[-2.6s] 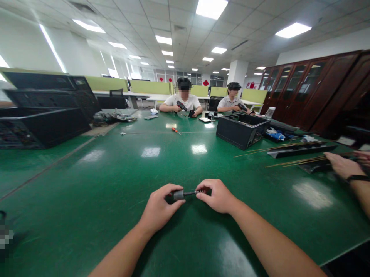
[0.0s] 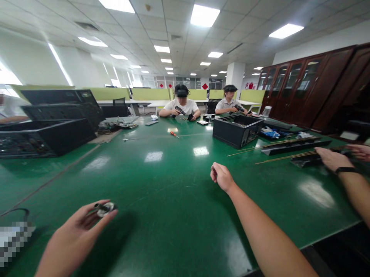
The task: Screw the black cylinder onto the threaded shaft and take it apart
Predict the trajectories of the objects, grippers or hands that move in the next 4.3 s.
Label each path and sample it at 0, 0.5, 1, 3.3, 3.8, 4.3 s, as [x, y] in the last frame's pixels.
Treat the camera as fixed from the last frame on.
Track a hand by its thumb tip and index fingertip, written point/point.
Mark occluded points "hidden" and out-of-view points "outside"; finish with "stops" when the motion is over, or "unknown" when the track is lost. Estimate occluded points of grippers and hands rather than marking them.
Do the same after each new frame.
small black cylinder: hidden hidden [197, 205] hidden [187, 188] [192, 193]
right hand: [213, 162]/[212, 174] [204, 168]/[207, 177] [198, 210]/[195, 205] [194, 196]/[190, 193] [198, 194]/[191, 180] [191, 201]/[188, 193]

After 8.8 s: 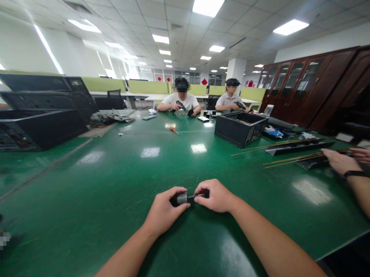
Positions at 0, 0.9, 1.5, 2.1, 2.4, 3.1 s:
small black cylinder: [202, 194] [203, 193] [204, 190] [205, 190] [206, 189] [207, 186]
right hand: [196, 200]/[195, 198] [196, 199]/[196, 197] [198, 196]/[197, 194] [199, 195]/[198, 193] [199, 195]/[199, 193] [201, 192]/[200, 189]

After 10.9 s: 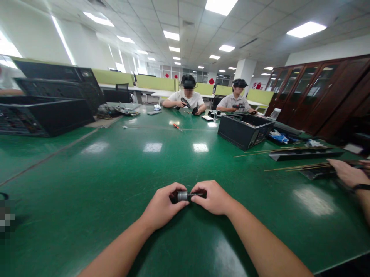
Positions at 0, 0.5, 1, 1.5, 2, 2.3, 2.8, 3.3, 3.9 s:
small black cylinder: [199, 195] [200, 193] [201, 194] [202, 192] [203, 191] [205, 190] [206, 189] stops
left hand: [186, 202]/[187, 193] [186, 200]/[187, 192] [186, 200]/[187, 191] [185, 199]/[186, 190] [185, 198]/[185, 189] [185, 198]/[184, 189] [184, 197]/[184, 189] stops
right hand: [193, 199]/[191, 197] [193, 198]/[191, 196] [194, 197]/[192, 196] [195, 196]/[194, 195] [197, 195]/[195, 194] [197, 194]/[196, 193] [198, 194]/[197, 193] stops

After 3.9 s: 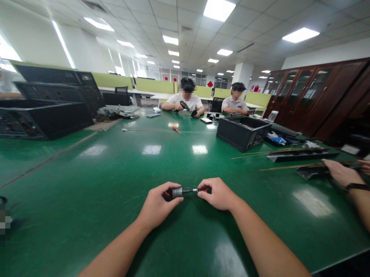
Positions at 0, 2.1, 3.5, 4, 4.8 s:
metal threaded shaft with silver collar: [177, 192] outside outside [105, 233] [175, 192]
small black cylinder: [205, 189] [198, 191] hidden hidden [180, 184]
left hand: [181, 197]/[181, 189] [149, 224]/[148, 199] unknown
right hand: [199, 194]/[197, 193] [198, 194]/[196, 194] [206, 187]/[202, 183] stops

